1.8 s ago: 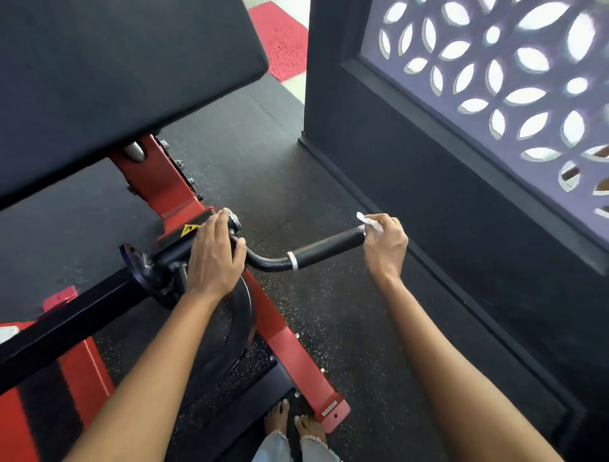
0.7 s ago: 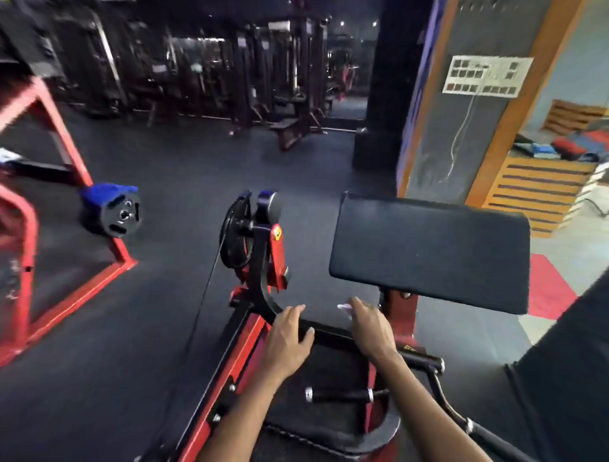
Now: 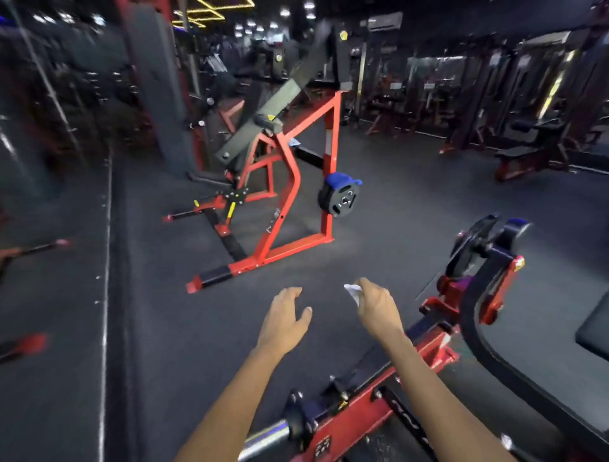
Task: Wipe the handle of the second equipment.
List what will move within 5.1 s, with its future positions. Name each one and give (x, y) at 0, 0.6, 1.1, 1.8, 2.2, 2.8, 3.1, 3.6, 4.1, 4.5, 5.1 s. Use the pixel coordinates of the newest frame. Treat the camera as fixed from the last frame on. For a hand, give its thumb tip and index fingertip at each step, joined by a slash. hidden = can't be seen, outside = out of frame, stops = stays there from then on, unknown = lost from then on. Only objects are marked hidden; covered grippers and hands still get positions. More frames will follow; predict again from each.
small white wipe: (354, 291) (186, 284) (118, 271) (130, 225) (152, 183) (162, 145) (169, 133) (185, 125) (193, 124) (205, 124) (217, 132)
left hand: (303, 305)/(295, 287) (125, 316)/(110, 303) (61, 304)/(45, 293) (90, 241)/(84, 232) (119, 192)/(114, 186) (139, 149)/(138, 145) (155, 140)/(154, 137) (174, 129)/(174, 126) (184, 126)/(187, 123) (197, 125)/(202, 122) (213, 131)/(220, 129)
right hand: (350, 289)/(355, 296) (192, 282)/(193, 284) (131, 269)/(129, 269) (135, 219)/(138, 222) (153, 178)/(157, 182) (161, 140)/(164, 144) (169, 131)/(172, 135) (185, 123)/(187, 126) (193, 122)/(195, 124) (207, 125)/(203, 124) (216, 131)/(217, 134)

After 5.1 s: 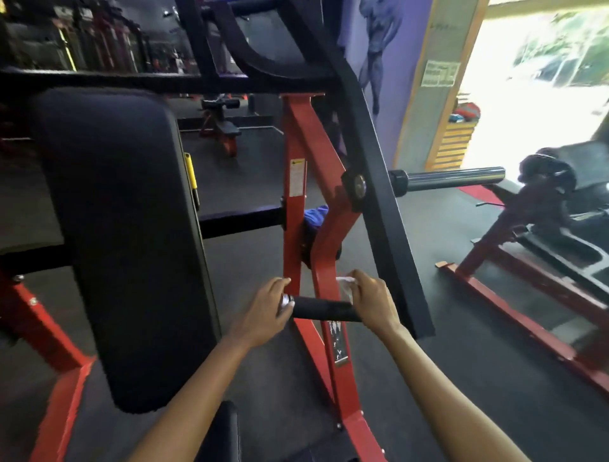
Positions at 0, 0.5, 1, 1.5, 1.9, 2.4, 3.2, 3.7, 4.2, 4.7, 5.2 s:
small white wipe: (345, 284) (365, 300) (356, 304) (325, 304) (304, 299) (349, 307) (359, 293) (298, 288) (326, 296) (364, 302) (353, 320)
left hand: (293, 302)/(288, 279) (284, 309)/(286, 288) (283, 310)/(286, 286) (282, 313)/(284, 289) stops
right hand: (351, 282)/(351, 285) (367, 297)/(368, 304) (361, 320)/(356, 303) (310, 328)/(309, 300) (296, 333)/(294, 299) (362, 338)/(356, 307) (373, 300)/(361, 291) (303, 287)/(297, 290) (335, 294)/(321, 293) (366, 300)/(366, 298) (356, 326)/(360, 318)

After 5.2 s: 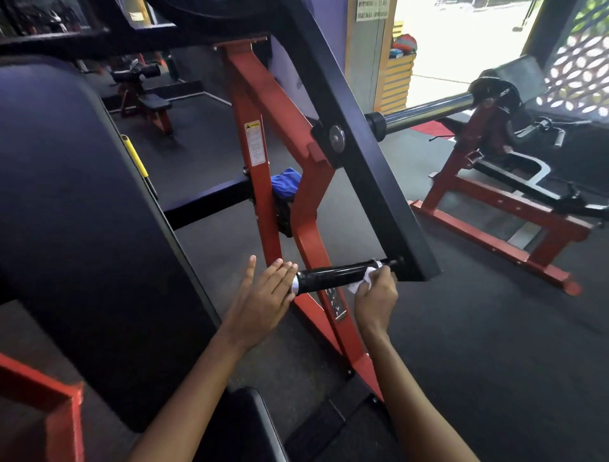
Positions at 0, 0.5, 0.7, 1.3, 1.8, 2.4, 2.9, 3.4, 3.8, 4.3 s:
small white wipe: (364, 280) (305, 294) (301, 296) (381, 275) (351, 276) (340, 292) (307, 305) (281, 316) (115, 423) outside
left hand: (290, 293)/(290, 266) (288, 293)/(291, 267) (288, 293)/(291, 268) (301, 292)/(296, 267) (306, 289)/(299, 264) (303, 287)/(299, 263) (295, 292)/(291, 263) (238, 335)/(222, 304) outside unknown
right hand: (368, 285)/(370, 276) (309, 296)/(307, 295) (307, 296)/(304, 295) (389, 278)/(390, 278) (350, 272)/(348, 265) (333, 293)/(339, 279) (302, 299)/(294, 296) (270, 316)/(282, 327) (105, 427)/(98, 407) outside

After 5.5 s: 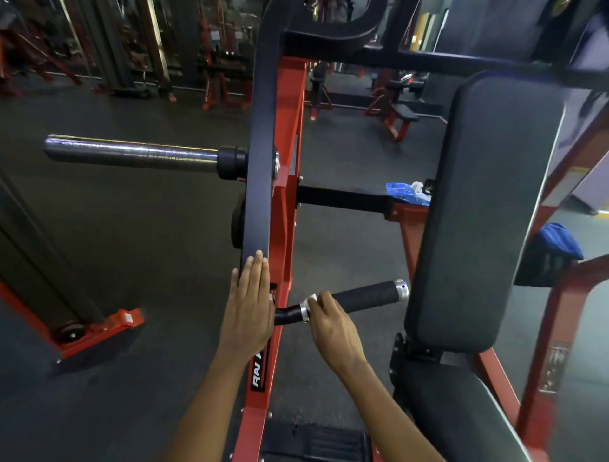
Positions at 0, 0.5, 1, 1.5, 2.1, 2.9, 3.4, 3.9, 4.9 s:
small white wipe: (311, 300) (345, 291) (393, 282) (312, 298) hidden hidden (320, 293) (326, 314) (338, 318)
right hand: (313, 322)/(311, 315) (349, 301)/(348, 297) (393, 289)/(392, 285) (307, 324)/(306, 313) (338, 289)/(333, 280) (334, 290)/(330, 281) (316, 323)/(313, 306) (336, 330)/(329, 323) (345, 321)/(340, 316)

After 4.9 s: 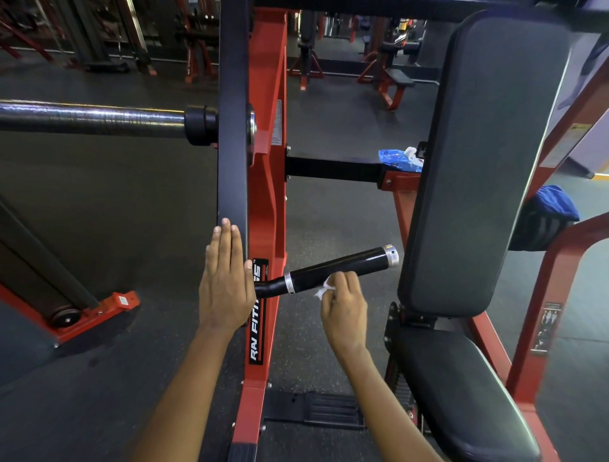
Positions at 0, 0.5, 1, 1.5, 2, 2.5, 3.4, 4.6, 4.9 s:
small white wipe: (324, 289) (315, 291) (380, 278) (348, 286) (304, 300) (278, 255) outside outside outside
left hand: (245, 260)/(229, 229) (244, 261)/(229, 229) (244, 260)/(229, 229) (245, 261)/(229, 229) (246, 260)/(231, 230) (211, 265)/(186, 228) outside outside outside
right hand: (332, 292)/(327, 286) (333, 291)/(330, 285) (380, 276)/(380, 268) (343, 291)/(340, 271) (305, 298)/(299, 301) (266, 251)/(271, 253) outside outside outside

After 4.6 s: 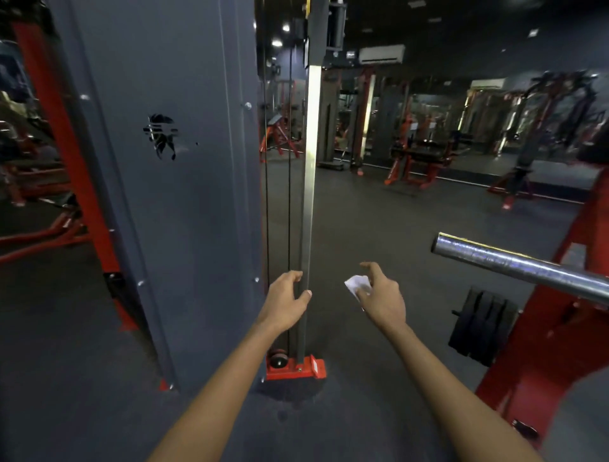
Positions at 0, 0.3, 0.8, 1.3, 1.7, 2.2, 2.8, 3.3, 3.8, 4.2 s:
small white wipe: (358, 286) (358, 264) (364, 220) (388, 199) (400, 190) (356, 174) (301, 158) (269, 151) (233, 144) (208, 142)
left hand: (308, 289)/(301, 270) (320, 260)/(315, 246) (344, 213)/(342, 205) (370, 199)/(370, 194) (379, 190)/(377, 186) (340, 174)/(336, 171) (287, 161)/(283, 159) (257, 155)/(252, 153) (222, 146)/(217, 144) (200, 145)/(195, 143)
right hand: (361, 287)/(362, 270) (357, 256)/(365, 259) (366, 213)/(370, 218) (393, 194)/(394, 197) (401, 183)/(404, 187) (357, 169)/(359, 171) (301, 154)/(302, 155) (267, 148)/(269, 147) (231, 142)/(233, 141) (207, 140)/(208, 140)

